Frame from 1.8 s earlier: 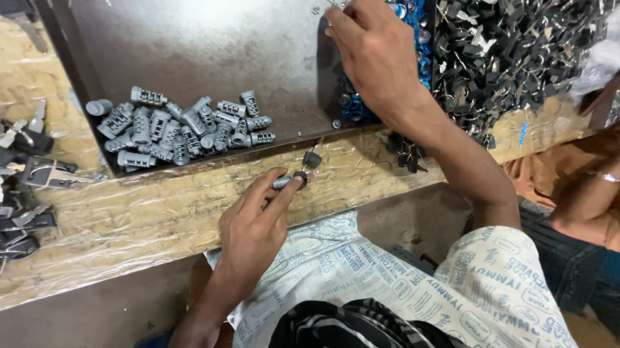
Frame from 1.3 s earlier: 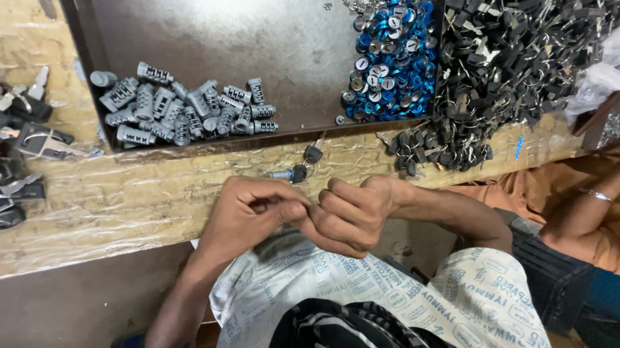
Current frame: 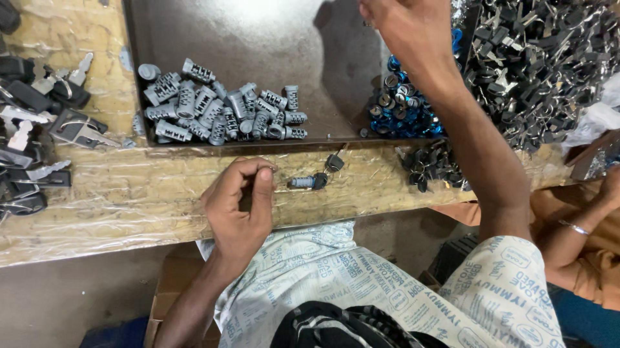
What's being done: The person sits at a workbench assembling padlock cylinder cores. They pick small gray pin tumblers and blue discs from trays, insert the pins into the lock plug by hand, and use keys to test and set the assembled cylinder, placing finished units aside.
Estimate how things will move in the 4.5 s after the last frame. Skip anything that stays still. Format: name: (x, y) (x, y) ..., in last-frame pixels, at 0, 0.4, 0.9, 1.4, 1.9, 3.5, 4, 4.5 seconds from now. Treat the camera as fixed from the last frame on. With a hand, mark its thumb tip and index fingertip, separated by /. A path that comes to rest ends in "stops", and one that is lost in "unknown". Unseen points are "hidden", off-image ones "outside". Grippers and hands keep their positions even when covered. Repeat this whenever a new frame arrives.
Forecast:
left hand: (266, 170)/(267, 169) (295, 191)/(300, 190) (319, 190)/(318, 195) (325, 189)/(322, 186) (326, 184)/(323, 183) (271, 175)/(267, 172) (244, 159)/(245, 161) (248, 177)/(252, 177)

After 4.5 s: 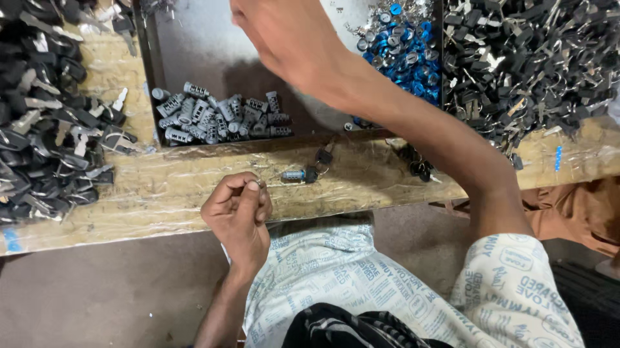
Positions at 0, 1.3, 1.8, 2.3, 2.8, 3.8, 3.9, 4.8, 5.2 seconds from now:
gray lock plug: hidden hidden hidden hidden (298, 173) (320, 190) (321, 189) (313, 193) (262, 177)
left hand: (255, 182)/(258, 183) (297, 191)/(302, 184) (288, 193)/(291, 185) (281, 174)/(280, 174) (285, 187)/(292, 189) (309, 192)/(304, 199) (310, 190)/(306, 198) (313, 191)/(306, 185) (261, 178)/(257, 171)
right hand: (233, 14)/(243, 15) (305, 193)/(314, 179) (284, 171)/(288, 167) (227, 3)/(233, 5) (309, 166)/(301, 153) (322, 198)/(329, 180) (324, 197)/(330, 179) (306, 210)/(320, 188) (368, 61)/(378, 55)

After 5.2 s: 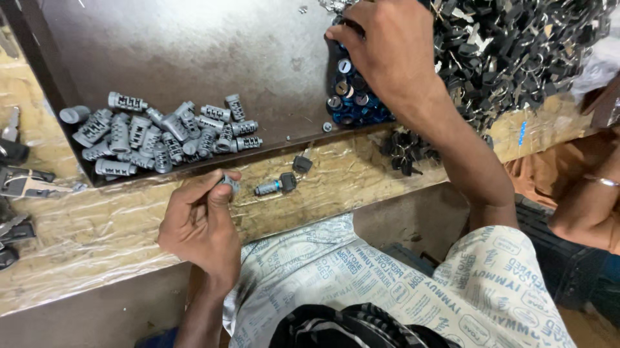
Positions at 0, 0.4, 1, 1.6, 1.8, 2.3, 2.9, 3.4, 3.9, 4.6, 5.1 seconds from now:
black-headed keys with lock cylinder: (287, 181) (287, 181) (287, 181) (287, 181) (287, 181) (285, 169) (321, 143) (302, 191) (299, 197) hidden hidden
gray lock plug: (229, 183) (235, 183) (289, 179) (311, 205) (298, 193) (263, 163) (294, 186) (281, 203) (295, 203) hidden hidden
blue disc cap: hidden (297, 56) (305, 159) (284, 158) (277, 158) (260, 157) (295, 181) (281, 198) hidden hidden hidden
left hand: (227, 184)/(221, 176) (229, 182)/(223, 173) (281, 179)/(281, 177) (314, 190)/(313, 178) (327, 184)/(328, 174) (256, 164)/(254, 149) (296, 186)/(296, 174) (284, 198)/(281, 187) (295, 204)/(296, 199) (231, 182)/(248, 191) (225, 165)/(241, 174)
right hand: (339, 31)/(350, 23) (315, 58)/(299, 44) (312, 153)/(316, 153) (306, 205)/(314, 180) (314, 188)/(325, 179) (319, 169)/(295, 144) (328, 161)/(332, 150) (298, 197)/(313, 194) (310, 205)/(315, 201) outside outside

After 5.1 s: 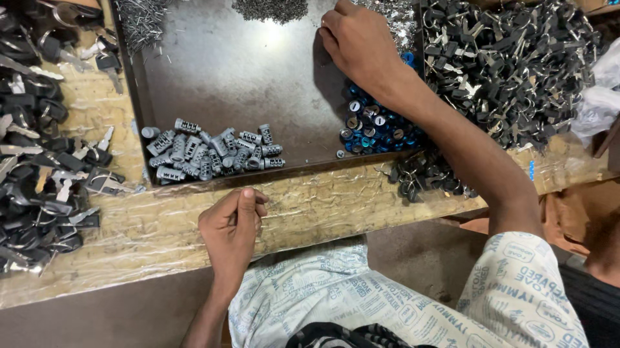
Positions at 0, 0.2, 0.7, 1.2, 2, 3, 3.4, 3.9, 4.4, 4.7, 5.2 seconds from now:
left hand: (252, 190)/(266, 200) (274, 194)/(281, 194) (287, 206)/(293, 206) (287, 198)/(285, 198) (317, 195)/(319, 197) (294, 197)/(295, 198) (286, 196)/(286, 200) (289, 175)/(288, 174) (281, 165)/(281, 166) (293, 166)/(300, 167) (310, 176)/(319, 175)
right hand: (321, 31)/(327, 28) (321, 117)/(323, 118) (296, 197)/(292, 191) (276, 48)/(277, 45) (330, 193)/(331, 189) (333, 159)/(335, 154) (253, 53)/(242, 50) (215, 10)/(198, 17) (188, 19)/(191, 13) (303, 173)/(305, 167) (319, 176)/(323, 178)

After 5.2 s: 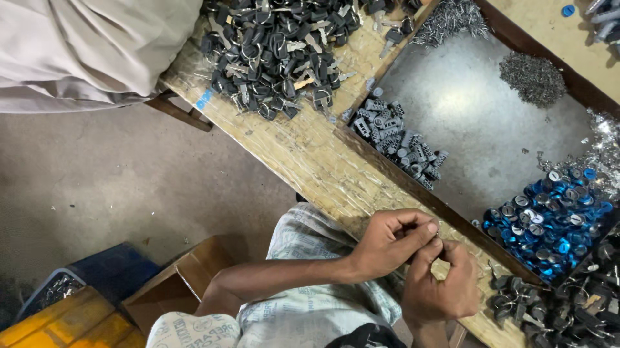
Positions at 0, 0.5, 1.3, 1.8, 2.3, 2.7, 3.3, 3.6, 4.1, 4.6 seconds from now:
gray lock plug: hidden hidden hidden hidden hidden hidden (478, 208) (459, 212) stops
left hand: (431, 229)/(436, 235) (421, 228)/(428, 229) (425, 227)/(432, 230) (430, 232)/(438, 230) (418, 204)/(423, 206) (417, 209)/(420, 212) (397, 223)/(397, 235) (404, 233)/(405, 248) (409, 244)/(405, 252) (407, 242)/(398, 246)
right hand: (440, 236)/(442, 240) (427, 237)/(435, 236) (426, 234)/(436, 225) (432, 236)/(441, 222) (461, 169)/(459, 154) (447, 189)/(444, 167) (484, 231)/(492, 214) (417, 258)/(427, 239) (415, 264)/(430, 248) (410, 261)/(425, 245)

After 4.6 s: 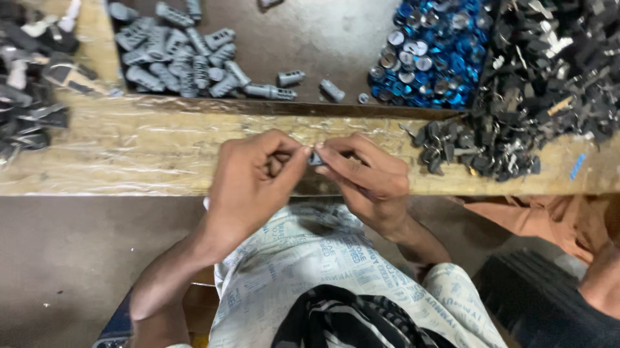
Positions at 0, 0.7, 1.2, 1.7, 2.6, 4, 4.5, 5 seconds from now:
gray lock plug: (315, 158) (318, 129) hidden hidden hidden hidden hidden hidden
left hand: (305, 154)/(301, 163) (321, 118)/(321, 112) (318, 110)/(318, 103) (320, 108)/(317, 99) (321, 109)/(318, 101) (318, 103)/(316, 94) stops
right hand: (322, 169)/(320, 148) (407, 67)/(413, 48) (451, 57)/(458, 38) (462, 46)/(467, 31) (382, 44)/(379, 35) (388, 56)/(386, 43) (389, 57)/(387, 47) (388, 58)/(386, 48)

